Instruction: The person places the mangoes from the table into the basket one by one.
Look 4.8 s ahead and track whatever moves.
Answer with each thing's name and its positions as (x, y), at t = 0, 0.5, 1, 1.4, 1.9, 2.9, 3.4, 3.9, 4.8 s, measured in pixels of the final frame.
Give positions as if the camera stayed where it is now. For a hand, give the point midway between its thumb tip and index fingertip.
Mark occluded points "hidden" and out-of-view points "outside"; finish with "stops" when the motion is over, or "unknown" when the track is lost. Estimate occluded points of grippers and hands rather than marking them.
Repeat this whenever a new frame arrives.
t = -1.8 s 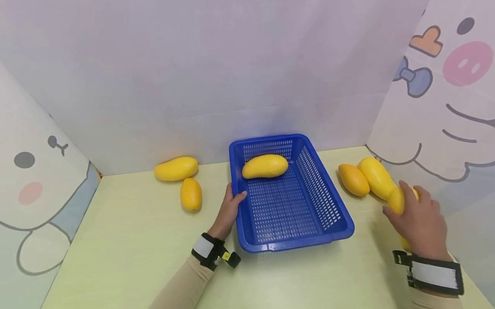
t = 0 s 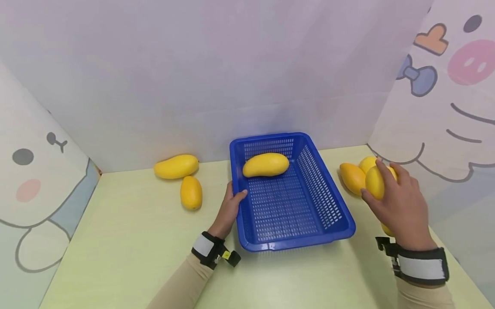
long yellow mango: (383, 191) (377, 188) (372, 184) (359, 178) (340, 171) (312, 167) (302, 167) (292, 168) (280, 173)
right hand: (373, 175) (368, 175) (361, 171) (349, 167) (329, 163) (302, 163) (293, 164) (283, 168) (273, 173)

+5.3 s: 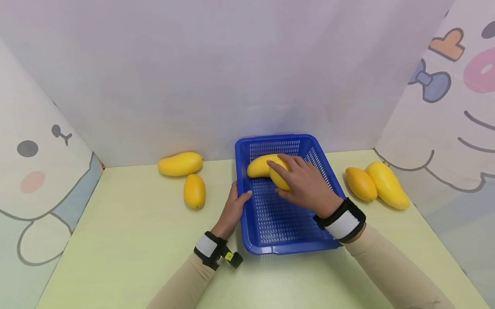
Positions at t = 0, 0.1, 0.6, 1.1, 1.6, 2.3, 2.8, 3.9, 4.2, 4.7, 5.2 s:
long yellow mango: (282, 177) (281, 178) (277, 182) (272, 185) (270, 187) stops
right hand: (275, 177) (274, 178) (270, 184) (265, 188) (262, 191) stops

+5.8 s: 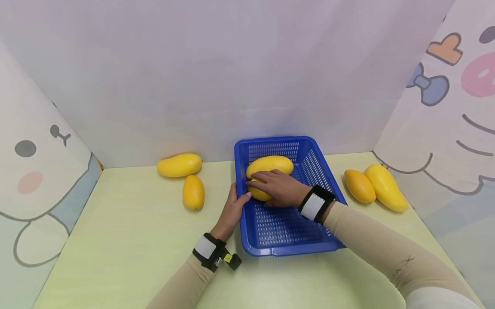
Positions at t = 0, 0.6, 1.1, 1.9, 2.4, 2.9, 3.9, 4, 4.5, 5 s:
right hand: (259, 195) (259, 195) (258, 194) (254, 187) (256, 183) (257, 182) (263, 182) (264, 182) (271, 182) (281, 183)

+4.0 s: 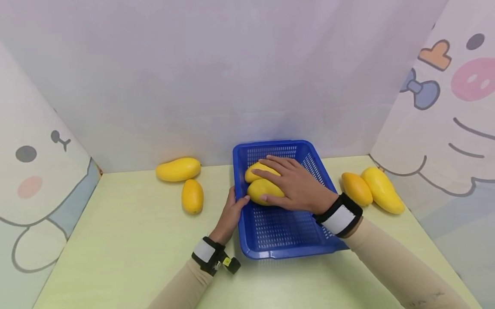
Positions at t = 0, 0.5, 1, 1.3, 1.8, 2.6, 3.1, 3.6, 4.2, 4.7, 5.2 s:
right hand: (261, 184) (268, 185) (278, 185) (287, 187) (298, 189) (314, 189) (325, 189) unknown

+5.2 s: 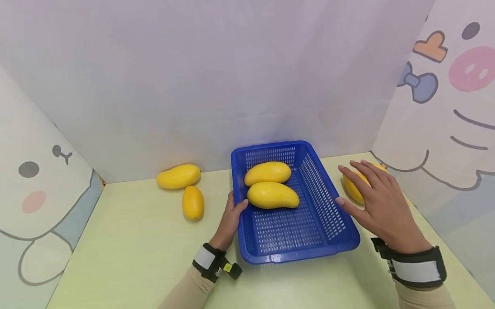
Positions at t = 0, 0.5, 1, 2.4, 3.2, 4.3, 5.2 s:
right hand: (342, 185) (349, 181) (357, 177) (375, 166) (382, 170) (382, 175) (383, 175)

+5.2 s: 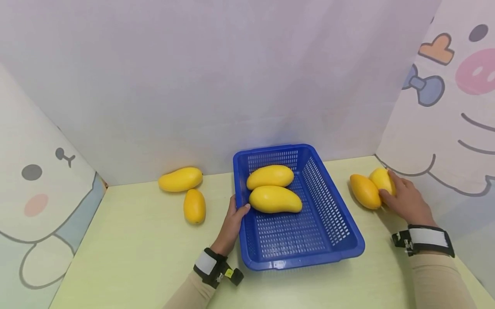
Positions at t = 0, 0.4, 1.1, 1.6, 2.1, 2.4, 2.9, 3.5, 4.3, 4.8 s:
long yellow mango: (387, 187) (388, 187) (389, 186) (394, 183) (394, 175) (393, 167) (390, 160) (381, 157) (366, 157) (357, 157)
right hand: (387, 179) (388, 179) (388, 180) (394, 177) (394, 170) (394, 162) (392, 156) (382, 155) (367, 155) (358, 157)

